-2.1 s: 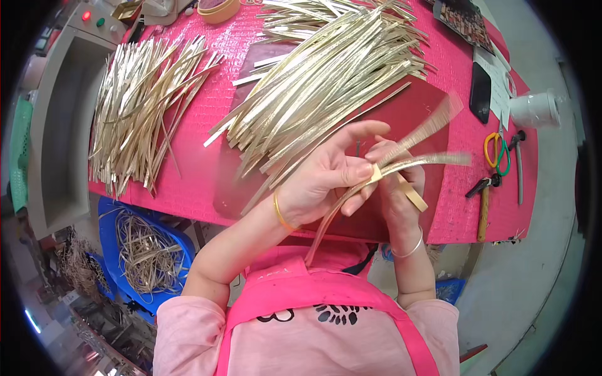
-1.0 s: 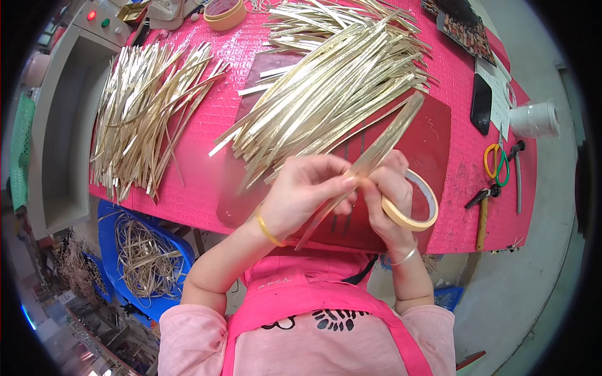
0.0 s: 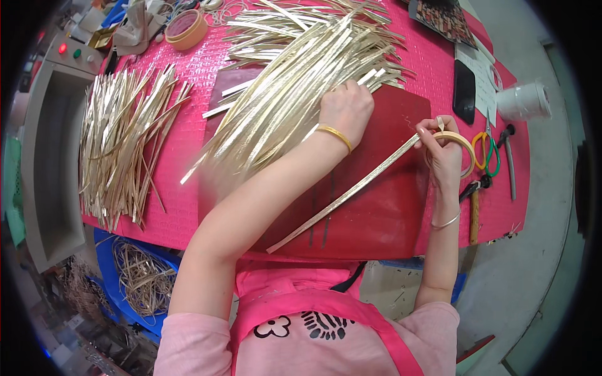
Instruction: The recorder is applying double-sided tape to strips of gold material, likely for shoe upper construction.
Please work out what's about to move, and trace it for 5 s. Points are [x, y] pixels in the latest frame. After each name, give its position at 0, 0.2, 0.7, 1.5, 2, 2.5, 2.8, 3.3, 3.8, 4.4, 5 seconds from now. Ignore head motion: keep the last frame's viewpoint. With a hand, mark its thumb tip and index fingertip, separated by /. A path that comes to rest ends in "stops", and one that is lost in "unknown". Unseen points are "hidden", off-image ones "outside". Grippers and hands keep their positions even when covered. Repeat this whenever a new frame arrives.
roll of double-sided tape: [452, 152] [454, 153] [456, 150] [452, 165] [463, 160] [449, 173] [406, 204] [410, 220] [390, 222] [380, 220] [370, 208]
pair of gold strips: [348, 194] [346, 184] [361, 167] [353, 197] [357, 197] [345, 196] [343, 189] [339, 186] [338, 193] [340, 198] [331, 187]
left hand: [357, 102]/[354, 101] [367, 108]/[363, 105] [387, 152]/[388, 150] [381, 162]/[387, 160] [370, 178]/[377, 172] [348, 191]/[351, 194] [343, 185]/[350, 186] [339, 182]/[345, 182] [335, 193]/[344, 186] [334, 204]/[351, 185] [324, 194]/[330, 181]
right hand: [421, 128]/[433, 123] [423, 129]/[433, 122] [423, 133]/[432, 120] [398, 143]/[415, 128] [410, 133]/[425, 124] [420, 135]/[419, 126] [407, 186]/[398, 131] [373, 186]/[375, 194] [345, 185]/[350, 194] [342, 199]/[344, 189] [331, 190]/[349, 175]

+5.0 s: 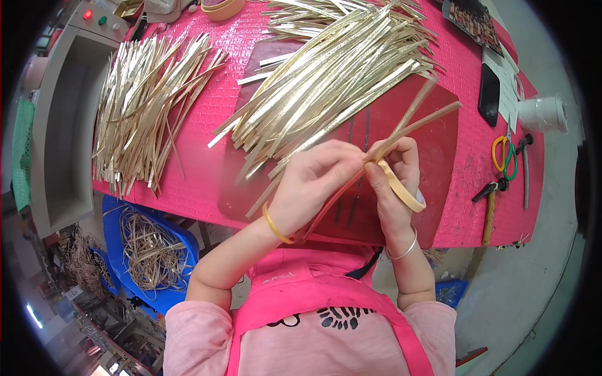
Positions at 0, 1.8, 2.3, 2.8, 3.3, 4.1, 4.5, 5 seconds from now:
roll of double-sided tape: [403, 186] [486, 130] [500, 144] [510, 155] [500, 144] [453, 208] [454, 195] [452, 197]
pair of gold strips: hidden [383, 132] [406, 162] [411, 159] [401, 167] [403, 159] [407, 151] [414, 149]
left hand: [361, 165]/[366, 154] [435, 83]/[438, 79] [451, 104]/[454, 94] [443, 133]/[441, 125] [407, 166]/[404, 167] [406, 155]/[408, 155] [409, 152]/[414, 150] [408, 152]/[413, 151]
right hand: [366, 164]/[384, 151] [450, 80]/[468, 77] [468, 95]/[487, 86] [486, 102]/[505, 96] [474, 88]/[486, 85] [423, 163]/[424, 163] [419, 144]/[419, 155] [416, 153]/[418, 141]

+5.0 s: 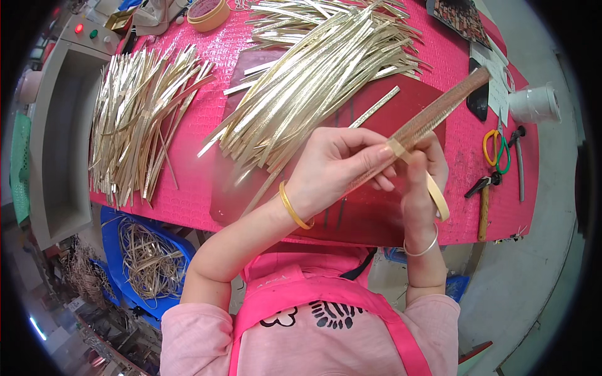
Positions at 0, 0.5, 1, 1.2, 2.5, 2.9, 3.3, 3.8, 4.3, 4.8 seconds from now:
roll of double-sided tape: [436, 196] [429, 189] [423, 194] [418, 188] [416, 190] [412, 180] [426, 114] [463, 122] [480, 146] [491, 156]
pair of gold strips: [395, 149] [389, 163] [380, 162] [373, 154] [364, 150] [295, 176] hidden hidden hidden hidden
pair of gold strips: [352, 127] [352, 127] [352, 127] [352, 127] [352, 127] [352, 127] [322, 146] [360, 153] [392, 174] [399, 172]
left hand: [388, 153]/[394, 152] [379, 162]/[383, 168] [367, 157]/[376, 151] [366, 168]/[371, 151] [358, 155]/[368, 154] [266, 174]/[273, 176] [353, 96]/[343, 85] [405, 117]/[405, 114] [416, 134]/[418, 138] [412, 153]/[416, 147]
right hand: [397, 153]/[400, 141] [385, 166]/[395, 157] [383, 164]/[398, 156] [371, 155]/[395, 144] [366, 152]/[375, 148] [358, 183]/[363, 177] [400, 101]/[403, 92] [419, 110]/[429, 85] [433, 120]/[450, 99] [455, 117]/[475, 105]

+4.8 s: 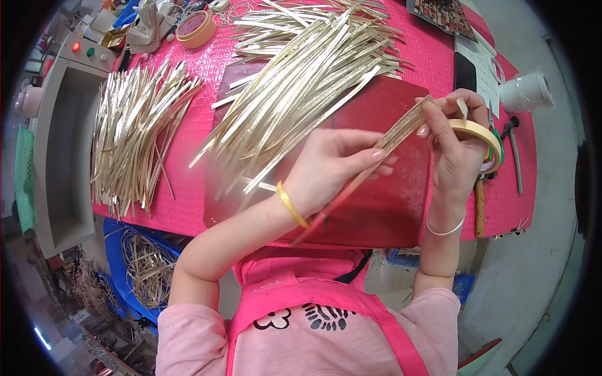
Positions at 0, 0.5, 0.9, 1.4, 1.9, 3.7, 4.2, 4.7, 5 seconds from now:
roll of double-sided tape: [470, 145] [458, 134] [416, 182] [423, 200] [406, 183] [380, 180] [430, 101] [443, 119] [461, 132]
pair of gold strips: [367, 169] [350, 171] [350, 160] [339, 157] [341, 156] [231, 165] hidden hidden hidden
pair of gold strips: hidden hidden hidden hidden hidden hidden [358, 112] [342, 151] [357, 159]
left hand: [385, 150]/[393, 144] [354, 171]/[359, 171] [352, 154]/[363, 157] [344, 151]/[354, 153] [344, 158]/[355, 151] [230, 171]/[234, 170] [349, 81]/[343, 80] [383, 107]/[386, 113] [395, 129]/[394, 129]
right hand: [427, 108]/[449, 94] [412, 103]/[431, 89] [418, 156]/[404, 104] [388, 157]/[387, 168] [353, 147]/[358, 160] [333, 211]/[339, 208] [387, 81]/[398, 82] [405, 96]/[418, 80] [413, 106]/[430, 91]

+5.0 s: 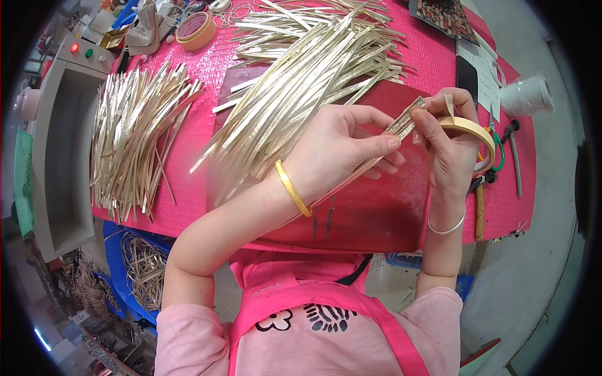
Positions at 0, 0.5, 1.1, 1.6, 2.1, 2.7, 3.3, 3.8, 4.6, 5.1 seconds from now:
roll of double-sided tape: [466, 143] [485, 159] [465, 181] [414, 180] [405, 205] [391, 191] [383, 193] [390, 198] [379, 179] [423, 88]
pair of gold strips: [362, 168] [371, 184] [350, 173] [344, 166] [345, 169] [336, 164] [341, 182] [339, 170] [261, 178] hidden
left hand: [401, 139]/[399, 138] [398, 165]/[400, 157] [353, 168]/[358, 174] [343, 160]/[355, 162] [343, 163]/[353, 162] [334, 164]/[347, 157] [323, 176]/[348, 148] [324, 168]/[337, 157] [258, 180]/[264, 182] [350, 64]/[330, 56]
right hand: [418, 115]/[436, 100] [430, 122]/[449, 111] [446, 138]/[433, 134] [406, 150]/[395, 114] [365, 170]/[369, 174] [344, 160]/[347, 169] [345, 177]/[346, 165] [346, 173]/[354, 164] [330, 198]/[339, 197] [378, 70]/[392, 72]

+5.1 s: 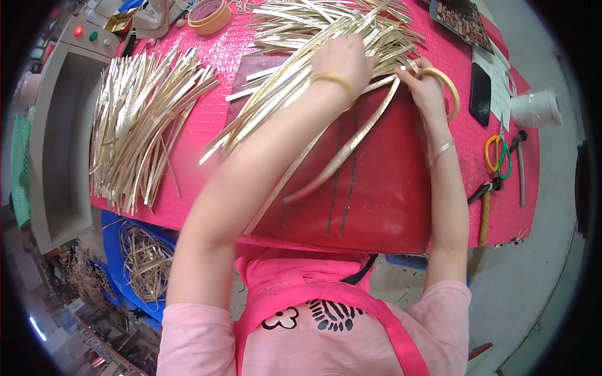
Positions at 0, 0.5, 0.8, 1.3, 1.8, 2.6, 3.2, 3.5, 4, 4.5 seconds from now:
roll of double-sided tape: [440, 92] [463, 123] [461, 140] [470, 173] [466, 168] [441, 196] [430, 210] [431, 201] [427, 199] [423, 196]
pair of gold strips: [352, 144] [381, 152] [384, 170] [397, 198] [383, 193] [367, 179] [373, 175] [379, 167] [382, 169] [361, 155]
left hand: [372, 62]/[351, 51] [401, 120]/[405, 109] [396, 158]/[401, 139] [408, 173]/[416, 165] [393, 181]/[399, 167] [369, 175]/[374, 176] [376, 171]/[382, 170] [379, 167]/[384, 166] [379, 178]/[385, 173] [357, 152]/[371, 146]
right hand: [397, 70]/[410, 73] [437, 78]/[452, 77] [435, 93]/[453, 89] [430, 137]/[446, 125] [430, 129]/[445, 119] [436, 167]/[429, 128] [387, 177]/[397, 180] [392, 165]/[393, 173] [389, 163]/[391, 163] [383, 160]/[384, 158]

